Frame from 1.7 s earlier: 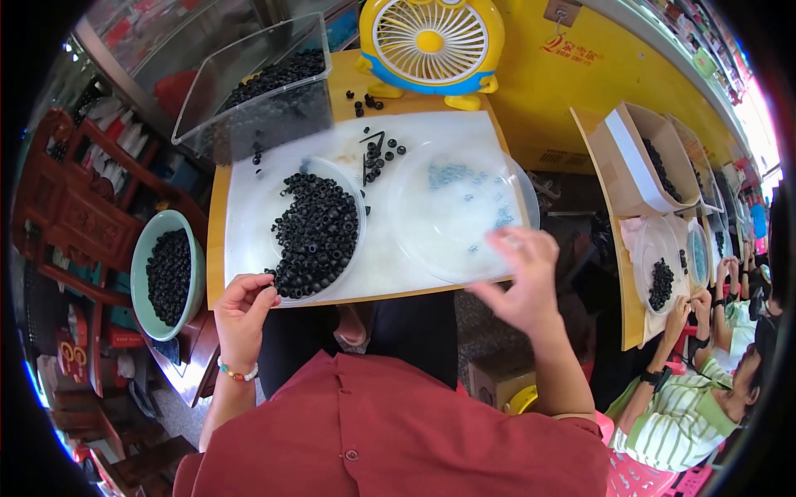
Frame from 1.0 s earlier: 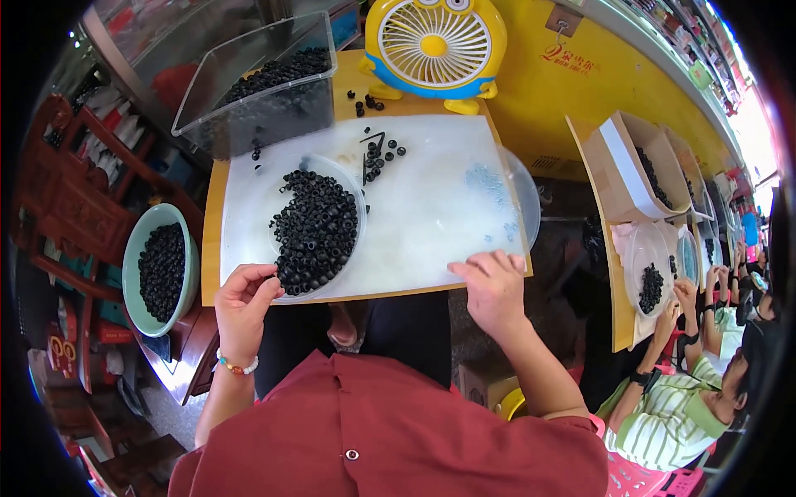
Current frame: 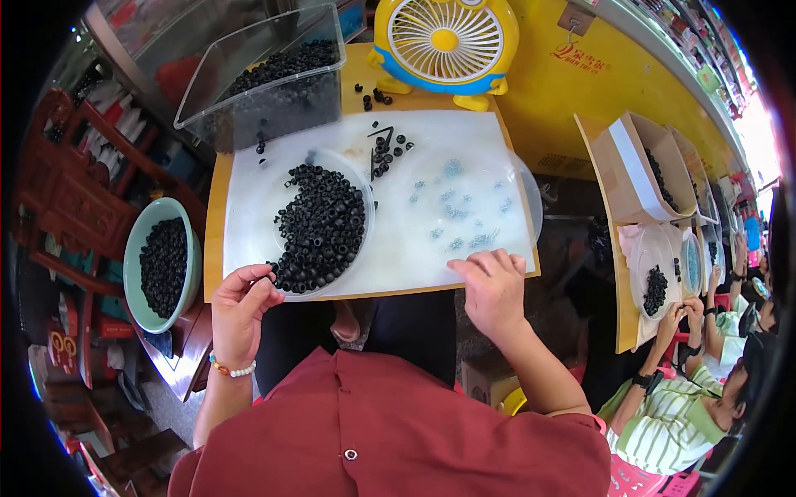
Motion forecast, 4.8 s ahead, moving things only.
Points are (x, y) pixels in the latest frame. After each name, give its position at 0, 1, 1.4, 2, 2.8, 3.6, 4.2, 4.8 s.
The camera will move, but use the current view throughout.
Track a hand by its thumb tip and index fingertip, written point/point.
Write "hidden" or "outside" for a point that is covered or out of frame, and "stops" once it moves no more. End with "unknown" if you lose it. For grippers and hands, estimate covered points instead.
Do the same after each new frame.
round black plastic cap: (271, 277) (283, 282) (306, 274) (316, 275) (318, 286) (305, 295) (271, 272) (308, 288)
tiny clear lens: hidden hidden (522, 223) (336, 273) (331, 291) (303, 295) (272, 272) (309, 288)
left hand: (268, 278)/(270, 265) (280, 282)/(287, 267) (294, 270)/(310, 256) (302, 272)/(313, 256) (303, 281)/(321, 268) (291, 286)/(309, 281) (257, 272)/(271, 256) (291, 289)/(307, 269)
right hand: (478, 270)/(464, 260) (528, 228)/(527, 226) (513, 223)/(515, 218) (351, 276)/(346, 260) (345, 293)/(341, 279) (305, 286)/(317, 282) (299, 199)/(300, 197) (329, 282)/(321, 271)

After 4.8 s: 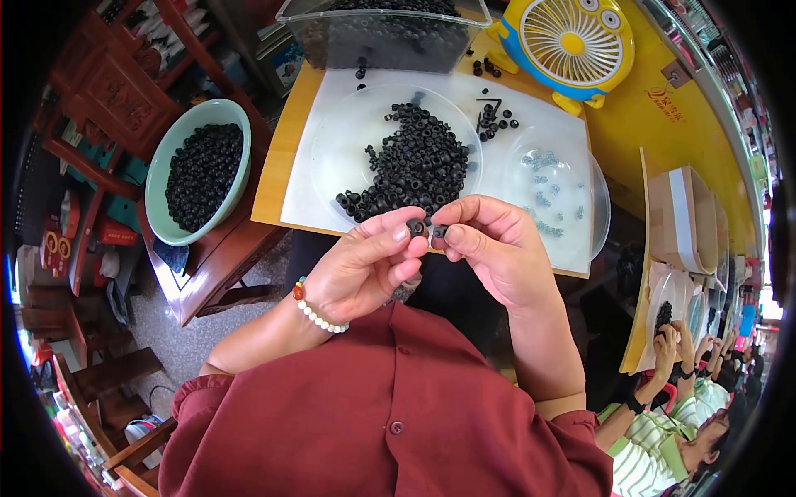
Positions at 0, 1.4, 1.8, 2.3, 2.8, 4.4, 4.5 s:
round black plastic cap: (415, 227) (431, 245) (433, 246) (438, 270) (435, 262) (447, 261) (448, 262)
small black plastic insert ring: (439, 231) (446, 245) (442, 248) hidden hidden (459, 264) (460, 265)
left hand: (397, 224)/(418, 207) (418, 242)/(433, 225) (419, 244)/(433, 226) (436, 280)/(443, 259) (433, 268)/(437, 251) (440, 263)/(448, 248) (442, 263)/(450, 249)
right hand: (456, 226)/(444, 213) (461, 244)/(461, 233) (455, 246)/(459, 237) (458, 264)/(444, 266) (453, 258)/(439, 267) (458, 267)/(467, 251) (459, 267)/(469, 253)

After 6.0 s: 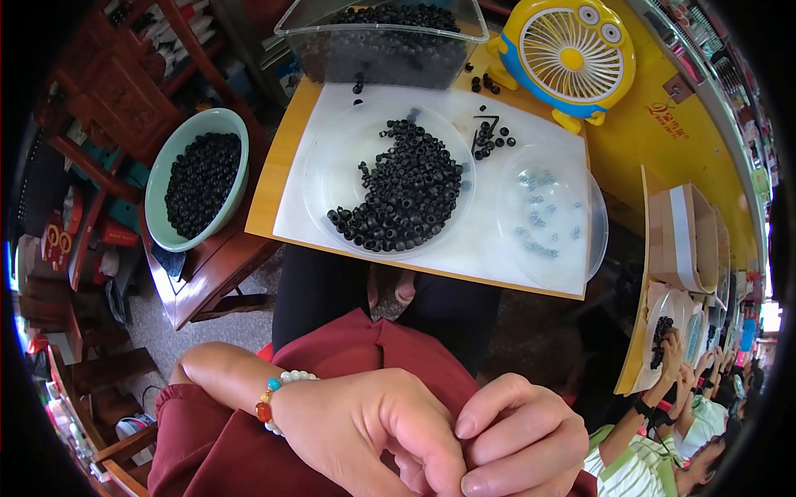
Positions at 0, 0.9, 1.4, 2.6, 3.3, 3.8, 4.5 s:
round black plastic cap: hidden (439, 462) (422, 300) (399, 253) (448, 274) (442, 272) (440, 279)
tiny clear lens: hidden hidden (423, 301) (399, 253) (449, 275) hidden hidden
small black plastic insert ring: hidden hidden hidden (499, 270) (486, 277) (457, 280) (447, 280)
left hand: outside (416, 452)/(452, 430) (403, 309)/(425, 284) (385, 254)/(406, 233) (432, 279)/(452, 250) (425, 273)/(442, 248) (432, 289)/(441, 262)
right hand: outside (439, 438)/(452, 429) (459, 417)/(462, 397) (518, 270)/(516, 263) (511, 274)/(502, 265) (480, 271)/(477, 266) (471, 270)/(469, 268)

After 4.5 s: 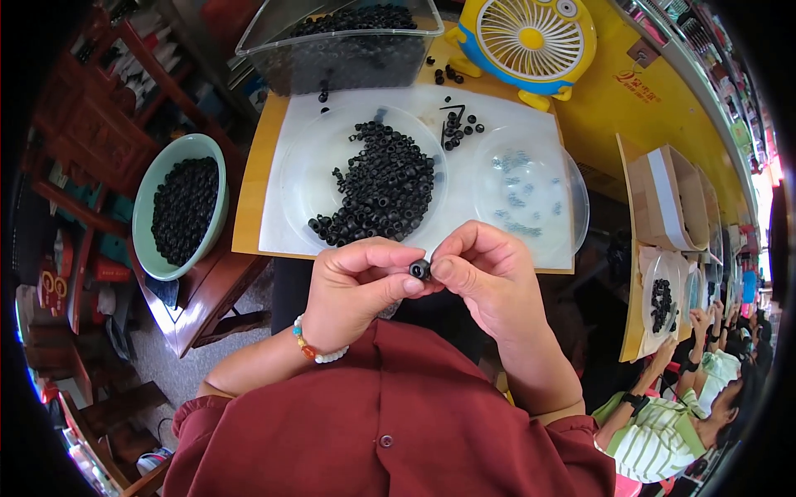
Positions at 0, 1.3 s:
round black plastic cap: (419, 270) (423, 299)
left hand: (414, 280)/(419, 253) (426, 301)/(437, 285)
right hand: (447, 256)/(445, 255) (446, 286)/(427, 284)

